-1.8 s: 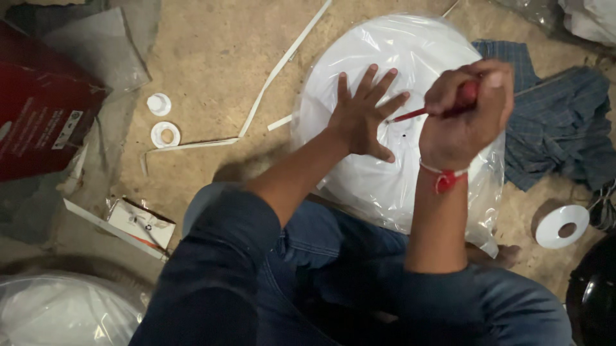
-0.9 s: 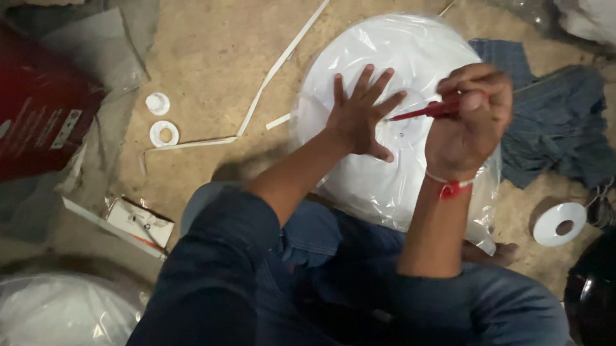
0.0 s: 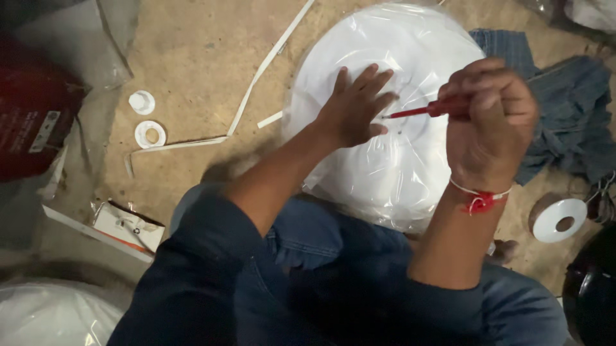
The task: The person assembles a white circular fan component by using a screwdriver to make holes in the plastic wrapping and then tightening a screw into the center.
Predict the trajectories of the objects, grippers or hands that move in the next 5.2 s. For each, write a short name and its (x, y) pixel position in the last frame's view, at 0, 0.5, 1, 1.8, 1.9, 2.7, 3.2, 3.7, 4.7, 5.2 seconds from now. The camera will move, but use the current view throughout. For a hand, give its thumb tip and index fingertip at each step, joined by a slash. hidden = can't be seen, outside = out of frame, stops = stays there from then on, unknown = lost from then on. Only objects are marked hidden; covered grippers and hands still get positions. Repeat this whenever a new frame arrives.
red screwdriver: (443, 108) (500, 128) (459, 192) (410, 114) (408, 113) (413, 117) (468, 164) (462, 119) (428, 106) (420, 102)
left hand: (385, 137)/(397, 90) (376, 156)/(394, 87) (370, 155)/(391, 90) (375, 124)/(370, 61) (375, 124)/(368, 60) (374, 121)/(372, 61) (380, 115)/(390, 99) (378, 147)/(400, 113) stops
right hand: (489, 88)/(470, 98) (516, 96)/(524, 94) (385, 132)/(406, 130) (388, 127)/(396, 129) (388, 125)/(395, 126) (392, 129)/(402, 131) (466, 111)/(471, 101) (535, 91)/(509, 113) (478, 79)/(470, 90) (481, 90)/(460, 83)

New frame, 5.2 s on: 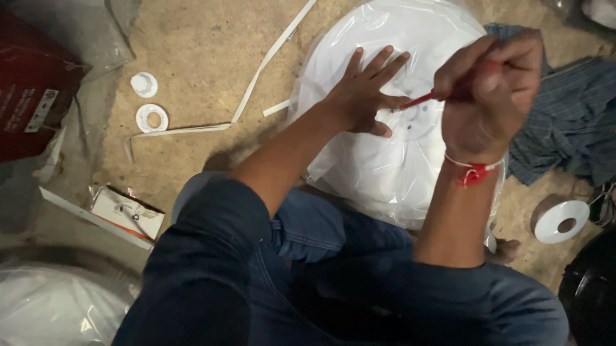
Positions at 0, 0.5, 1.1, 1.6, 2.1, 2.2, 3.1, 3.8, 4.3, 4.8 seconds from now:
red screwdriver: (443, 93) (445, 91) (454, 94) (456, 100) (441, 109) (453, 103) (456, 116) (473, 183) (424, 109) (425, 110)
left hand: (385, 139)/(409, 103) (385, 141)/(409, 106) (384, 140)/(407, 105) (387, 140)/(410, 105) (384, 143)/(411, 108) (384, 142)/(409, 107) (384, 145)/(412, 108) (387, 113)/(388, 46) stops
right hand: (515, 84)/(490, 74) (512, 72)/(486, 63) (542, 90)/(490, 91) (539, 88)/(498, 83) (523, 88)/(487, 80) (529, 94)/(495, 88) (600, 95)/(489, 126) (393, 125)/(412, 127) (400, 119)/(415, 127) (402, 124)/(410, 115)

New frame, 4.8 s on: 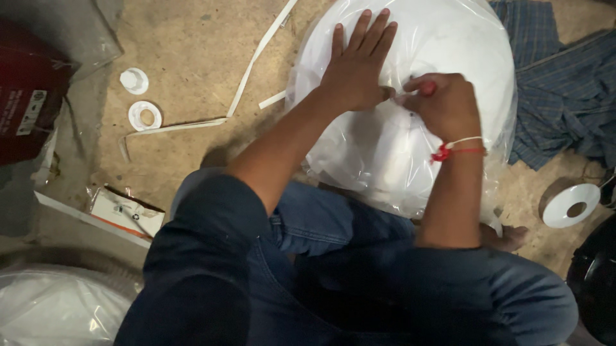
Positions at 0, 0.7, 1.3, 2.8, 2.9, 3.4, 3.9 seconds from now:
red screwdriver: (427, 88) (418, 88) (422, 92) (418, 92) (421, 91) (480, 79) (470, 81)
small metal screw: (396, 97) (395, 99) (394, 101) (395, 97) (395, 99) (401, 95) (409, 90)
left hand: (389, 96)/(391, 22) (388, 95)/(392, 20) (379, 104)/(393, 22) (385, 99)/(391, 19) (382, 100)/(391, 19) (390, 88)/(413, 41) (412, 90)/(421, 90)
right hand: (404, 104)/(412, 94) (403, 94)/(413, 101) (397, 108)/(409, 105) (396, 108)/(406, 103) (399, 105)/(405, 102) (448, 80)/(453, 80) (515, 53)/(492, 61)

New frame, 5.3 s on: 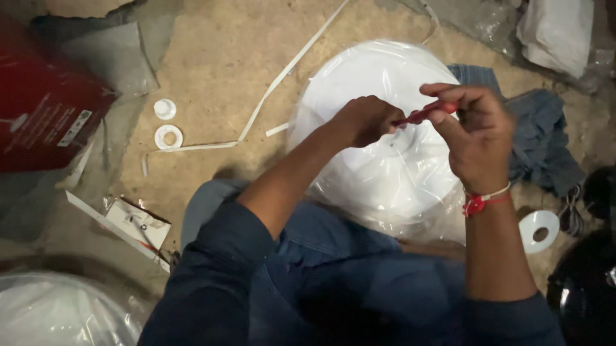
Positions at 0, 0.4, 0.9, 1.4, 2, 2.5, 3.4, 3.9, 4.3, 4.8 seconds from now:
red screwdriver: (424, 114) (427, 116) (429, 117) (431, 121) (445, 125) (453, 123) (450, 124) (440, 124) (475, 117) (502, 120)
small metal screw: hidden (392, 129) (397, 129) hidden hidden hidden hidden hidden (373, 134) (304, 62)
left hand: (394, 134)/(395, 127) (393, 137)/(395, 128) (392, 137)/(398, 132) (388, 136)/(394, 133) (391, 142)/(390, 132) (393, 144)/(389, 131) (389, 139)/(388, 128) (377, 141)/(381, 134) (369, 138)/(369, 137) (296, 64)/(301, 59)
right hand: (428, 110)/(441, 95) (441, 111)/(455, 90) (447, 116)/(449, 98) (438, 124)/(442, 105) (434, 127)/(441, 112) (436, 131)/(453, 125) (429, 132)/(445, 115) (438, 130)/(447, 110) (495, 117)/(504, 96) (521, 107)/(539, 87)

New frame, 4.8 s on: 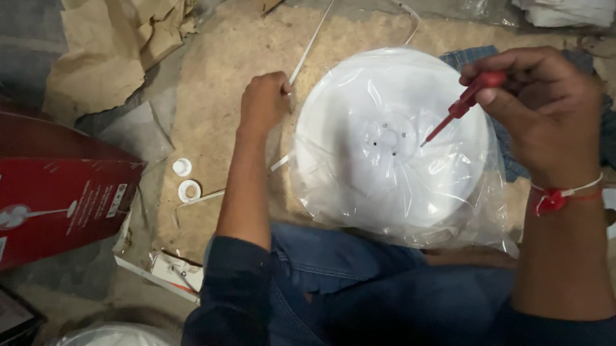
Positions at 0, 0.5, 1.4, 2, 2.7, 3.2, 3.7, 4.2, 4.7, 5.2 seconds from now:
red screwdriver: (462, 106) (464, 96) (415, 102) (415, 101) (396, 110) (390, 107) (380, 111) (398, 89) (397, 97) (419, 96)
small metal screw: (290, 93) (289, 104) (287, 122) stops
small metal screw: (385, 126) (385, 126) (385, 126) (375, 126) (371, 127) (371, 126) (372, 127) (372, 127) (375, 127) (379, 128)
left hand: (284, 96)/(288, 91) (297, 78)/(306, 61) (382, 160)/(390, 105) (382, 162)/(390, 106) (394, 145)/(397, 105) (390, 152)/(395, 106) (392, 153)/(395, 112) (392, 154)/(395, 107) stops
right hand: (478, 87)/(487, 64) (480, 77)/(500, 61) (423, 96)/(442, 88) (426, 100)/(444, 88) (397, 95)/(417, 99) (395, 101)/(404, 91) (393, 84)/(394, 95) (431, 46)/(404, 64) (432, 61)/(417, 73) (461, 64)/(458, 70)

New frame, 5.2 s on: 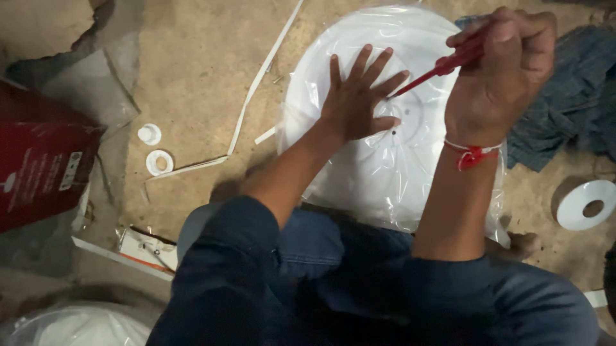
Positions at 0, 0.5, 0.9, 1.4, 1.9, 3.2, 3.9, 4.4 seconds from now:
red screwdriver: (446, 65) (434, 81) (430, 62) (456, 55) (417, 90) (413, 91) (407, 89) (425, 87)
left hand: (392, 127)/(406, 74) (391, 128)/(402, 76) (393, 125)/(403, 71) (390, 131)/(393, 68) (382, 101)/(370, 48) (378, 107)/(381, 64) (377, 98)/(372, 95) (380, 113)/(387, 93)
right hand: (508, 31)/(497, 38) (502, 42)/(478, 46) outside/(449, 34) (418, 65)/(431, 63) (394, 106)/(408, 105) (392, 104)/(401, 108) (394, 97)/(406, 105) (404, 105)/(417, 102)

